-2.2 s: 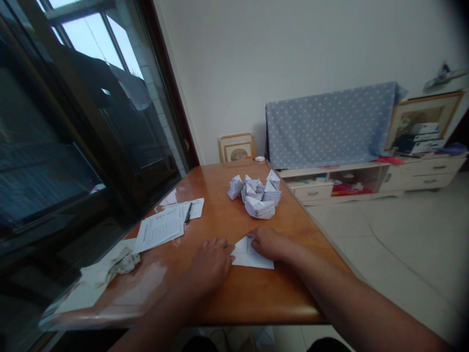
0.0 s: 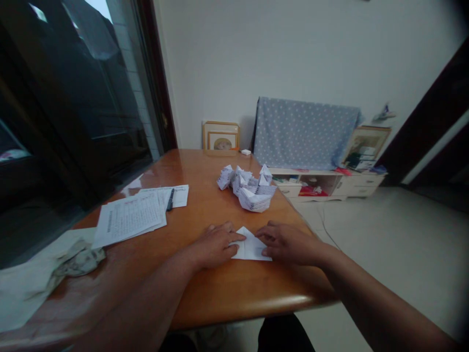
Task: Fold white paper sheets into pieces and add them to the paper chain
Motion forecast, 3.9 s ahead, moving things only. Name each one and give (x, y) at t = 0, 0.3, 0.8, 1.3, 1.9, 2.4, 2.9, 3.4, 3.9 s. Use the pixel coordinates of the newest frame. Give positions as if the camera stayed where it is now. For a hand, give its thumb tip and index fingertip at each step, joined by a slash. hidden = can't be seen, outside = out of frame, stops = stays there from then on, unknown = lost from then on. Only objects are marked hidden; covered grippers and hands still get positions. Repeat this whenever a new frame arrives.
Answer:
folded white paper sheet: (248, 246) (248, 246) (249, 246) (245, 246) (245, 247) (246, 247) (241, 246) (246, 247) (238, 243)
left hand: (238, 247)/(248, 240) (245, 258)/(249, 239) (246, 260)/(248, 239) (240, 256)/(244, 238) (231, 242)/(237, 234) (232, 245)/(240, 244) (234, 243)/(239, 244) (230, 243)/(238, 243) (223, 239)/(231, 239)
right hand: (266, 254)/(256, 239) (268, 260)/(257, 233) (265, 253)/(258, 232) (261, 248)/(260, 253) (262, 244)/(260, 240) (267, 242)/(266, 240) (249, 255)/(242, 243) (265, 261)/(262, 252) (223, 262)/(229, 253)

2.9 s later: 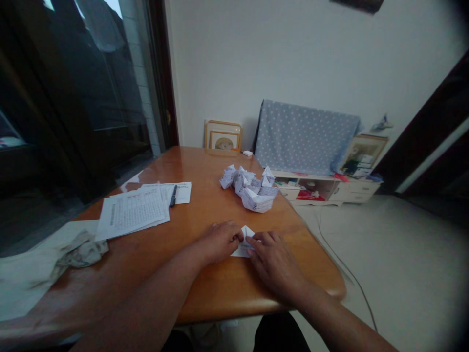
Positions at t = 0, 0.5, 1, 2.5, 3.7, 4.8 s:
folded white paper sheet: (245, 244) (249, 246) (241, 241) (246, 242) (267, 214) (257, 240)
left hand: (237, 241)/(242, 243) (234, 241)/(241, 242) (227, 237)/(234, 237) (233, 242)/(232, 235) (241, 220)/(236, 215) (242, 241)/(245, 238)
right hand: (253, 253)/(246, 242) (268, 260)/(264, 251) (228, 259)/(232, 251) (268, 240)/(269, 242) (266, 224)/(264, 219) (275, 243)/(274, 243)

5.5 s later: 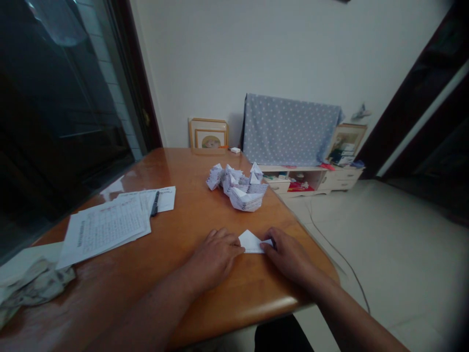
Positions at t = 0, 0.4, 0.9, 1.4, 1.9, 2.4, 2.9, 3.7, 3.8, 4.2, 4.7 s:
folded white paper sheet: (250, 243) (250, 243) (248, 242) (251, 244) (243, 244) (239, 244) (241, 244) (245, 243) (246, 244) (246, 243) (242, 242)
left hand: (234, 257)/(249, 255) (233, 256)/(249, 253) (231, 256)/(247, 253) (230, 255)/(246, 254) (224, 250)/(240, 251) (221, 251)/(238, 247) (220, 249)/(233, 240) (232, 255)/(238, 239) stops
right hand: (266, 244)/(267, 243) (270, 245)/(268, 243) (253, 268)/(248, 255) (275, 262)/(267, 250) (250, 272)/(243, 261) (237, 285)/(231, 256) (238, 281)/(233, 257) (270, 246)/(269, 245) (269, 244)/(269, 243) (263, 253)/(263, 244) (263, 243)/(261, 248)

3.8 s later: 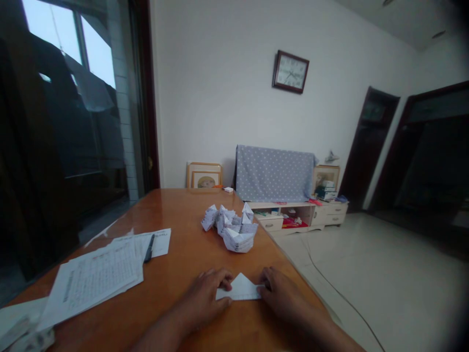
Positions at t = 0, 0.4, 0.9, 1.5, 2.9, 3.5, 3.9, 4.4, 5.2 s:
folded white paper sheet: (241, 288) (240, 288) (237, 287) (218, 244) (211, 255) (210, 252) (203, 249) (204, 247) (214, 266)
left hand: (227, 302)/(233, 283) (225, 299)/(233, 283) (228, 299)/(233, 285) (206, 250)/(209, 255) (210, 255)/(203, 258) (212, 255)/(206, 254) (204, 249)/(206, 252) (204, 249)/(207, 251) (221, 270)/(215, 264)
right hand: (264, 288)/(264, 287) (258, 299)/(257, 289) (257, 286)/(256, 293) (233, 243)/(236, 230) (219, 252)/(216, 256) (220, 253)/(214, 257) (222, 250)/(217, 252) (215, 254)/(214, 268) (222, 258)/(219, 252)

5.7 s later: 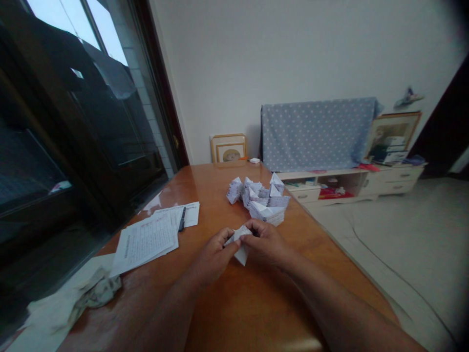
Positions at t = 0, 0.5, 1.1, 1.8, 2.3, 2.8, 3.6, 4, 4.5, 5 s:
folded white paper sheet: (240, 243) (240, 243) (239, 244) (238, 242) (232, 231) (240, 226) (238, 235) (239, 238) (240, 241) (236, 239)
left hand: (242, 240)/(243, 241) (239, 238)/(242, 243) (242, 240)/(239, 245) (240, 238)/(241, 243) (230, 228)/(230, 229) (229, 228)/(223, 228) (238, 236)/(229, 221) (236, 233)/(235, 226) (237, 232)/(237, 227) (233, 230)/(227, 216)
right hand: (244, 238)/(243, 236) (244, 237)/(246, 238) (247, 226)/(247, 239) (244, 232)/(243, 237) (235, 238)/(239, 245) (245, 234)/(247, 239) (247, 229)/(245, 223) (244, 232)/(245, 231) (246, 229)/(248, 235) (242, 232)/(245, 235)

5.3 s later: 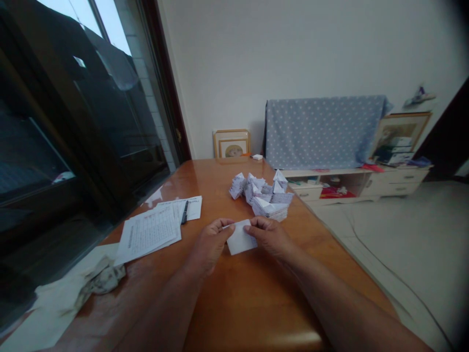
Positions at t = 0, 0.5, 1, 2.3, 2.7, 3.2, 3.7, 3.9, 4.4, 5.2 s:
folded white paper sheet: (240, 237) (241, 233) (247, 251) (241, 253) (242, 252) (243, 248) (243, 241) (242, 236) (233, 229) (240, 233)
left hand: (237, 225)/(236, 224) (233, 239)/(236, 237) (244, 270)/(248, 259) (232, 253)/(234, 246) (232, 254)/(231, 249) (240, 240)/(237, 240) (237, 225)/(238, 236) (240, 228)/(243, 234) (231, 221)/(236, 224) (240, 236)/(236, 245)
right hand: (247, 227)/(249, 231) (256, 229)/(250, 226) (253, 233)/(249, 232) (251, 248)/(247, 250) (251, 245)/(248, 246) (243, 236)/(247, 240) (246, 225)/(249, 234) (249, 221)/(249, 230) (240, 232)/(245, 242) (249, 226)/(254, 229)

